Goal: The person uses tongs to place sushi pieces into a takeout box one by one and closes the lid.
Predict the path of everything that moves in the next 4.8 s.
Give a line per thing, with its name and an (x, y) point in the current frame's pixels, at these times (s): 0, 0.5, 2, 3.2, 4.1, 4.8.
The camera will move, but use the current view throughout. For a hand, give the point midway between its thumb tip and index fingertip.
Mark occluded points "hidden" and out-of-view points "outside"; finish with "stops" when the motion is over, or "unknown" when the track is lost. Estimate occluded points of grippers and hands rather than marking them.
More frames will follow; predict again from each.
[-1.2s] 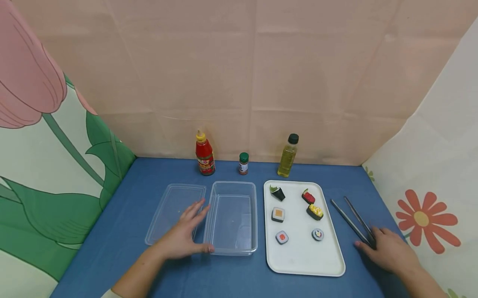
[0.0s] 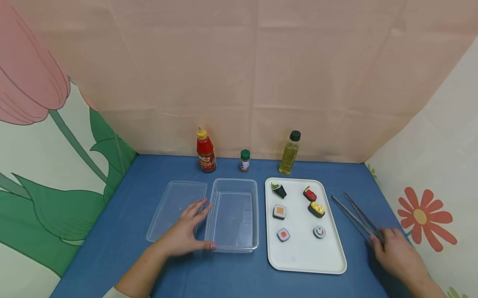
metal tongs: (358, 219) (359, 215) (317, 208) (306, 205) (303, 203) (299, 201)
cone sushi with green filling: (279, 190) (279, 190) (279, 190) (279, 192) (276, 190) (267, 186)
right hand: (373, 236) (371, 230) (325, 221) (317, 217) (317, 215) (310, 212)

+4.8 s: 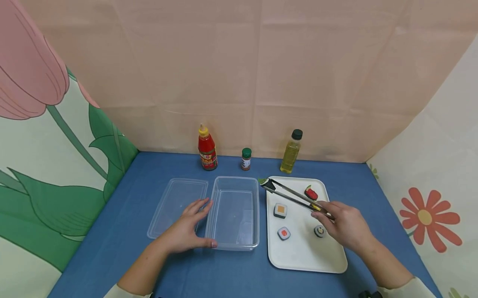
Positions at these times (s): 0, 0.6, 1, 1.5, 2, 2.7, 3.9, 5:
metal tongs: (300, 199) (288, 198) (278, 198) (267, 199) (258, 198) (254, 196) (271, 197) (296, 205)
cone sushi with green filling: (268, 185) (255, 184) (246, 186) (236, 189) (230, 192) stops
right hand: (312, 211) (299, 208) (289, 209) (276, 208) (268, 206) (261, 203) (276, 202) (307, 214)

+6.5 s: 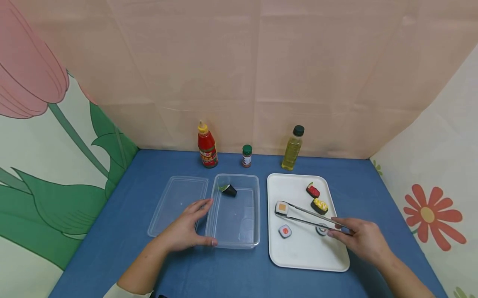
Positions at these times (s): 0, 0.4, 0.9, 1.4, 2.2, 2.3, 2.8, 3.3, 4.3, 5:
metal tongs: (315, 219) (316, 219) (315, 214) (311, 208) (295, 204) (293, 204) (278, 201) (265, 200) (253, 199) (254, 200)
square sushi with orange center: (282, 208) (282, 207) (280, 202) (275, 198) (259, 195) (256, 195) (243, 195) (232, 198) (226, 201) (227, 202)
right hand: (327, 228) (328, 227) (328, 223) (324, 218) (308, 212) (304, 211) (289, 206) (276, 204) (260, 201) (261, 201)

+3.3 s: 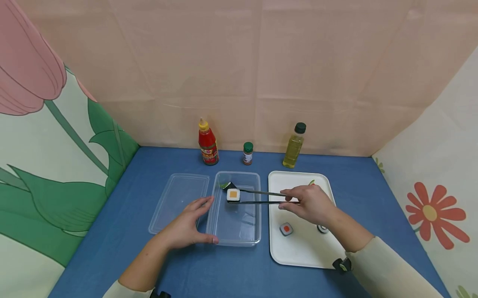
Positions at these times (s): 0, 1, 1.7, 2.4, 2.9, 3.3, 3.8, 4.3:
metal tongs: (266, 198) (254, 197) (255, 198) (259, 197) (270, 201) (280, 203) (291, 206) (300, 209)
right hand: (277, 202) (261, 199) (262, 199) (268, 199) (282, 205) (291, 208) (302, 213) (313, 216)

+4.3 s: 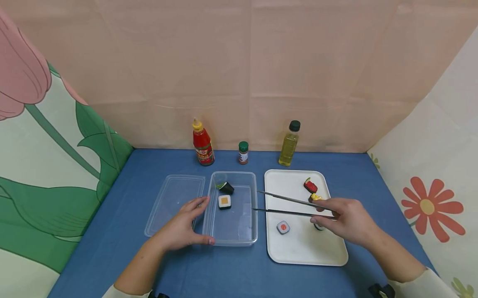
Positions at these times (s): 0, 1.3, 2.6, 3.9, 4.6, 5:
metal tongs: (297, 207) (321, 228) (320, 223) (302, 209) (281, 207) (270, 210)
white sushi roll with red center: (283, 228) (283, 228) (280, 219) (259, 207) (241, 209) (232, 213)
right hand: (309, 214) (332, 234) (331, 230) (315, 215) (294, 211) (282, 212)

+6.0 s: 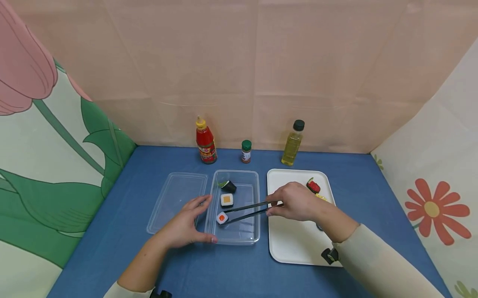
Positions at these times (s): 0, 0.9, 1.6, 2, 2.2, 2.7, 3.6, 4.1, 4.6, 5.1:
metal tongs: (252, 210) (254, 211) (265, 208) (275, 205) (280, 204) (295, 200) (324, 195) (336, 194) (344, 195) (349, 200)
right hand: (262, 209) (265, 211) (278, 209) (288, 209) (293, 209) (308, 207) (337, 204) (350, 204) (358, 205) (362, 209)

